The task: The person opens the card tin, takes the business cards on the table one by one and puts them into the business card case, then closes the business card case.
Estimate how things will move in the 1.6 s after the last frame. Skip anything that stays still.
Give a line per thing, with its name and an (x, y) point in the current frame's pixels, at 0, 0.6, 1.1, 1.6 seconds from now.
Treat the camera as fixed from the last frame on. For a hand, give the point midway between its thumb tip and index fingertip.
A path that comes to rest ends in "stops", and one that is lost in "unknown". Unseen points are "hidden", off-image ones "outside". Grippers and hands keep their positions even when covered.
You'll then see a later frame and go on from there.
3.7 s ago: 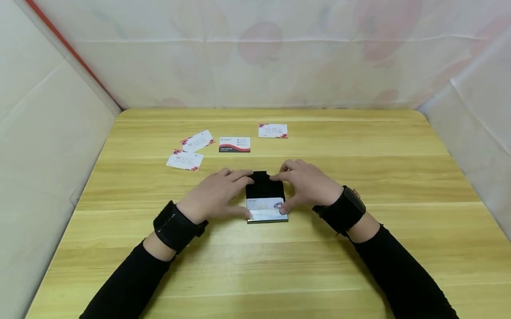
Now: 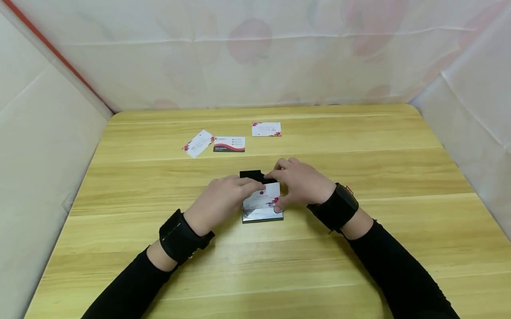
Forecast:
white business card with red flowers: (261, 197) (261, 201) (261, 209) (261, 210)
left hand: (258, 192) (257, 195) (258, 211) (250, 196)

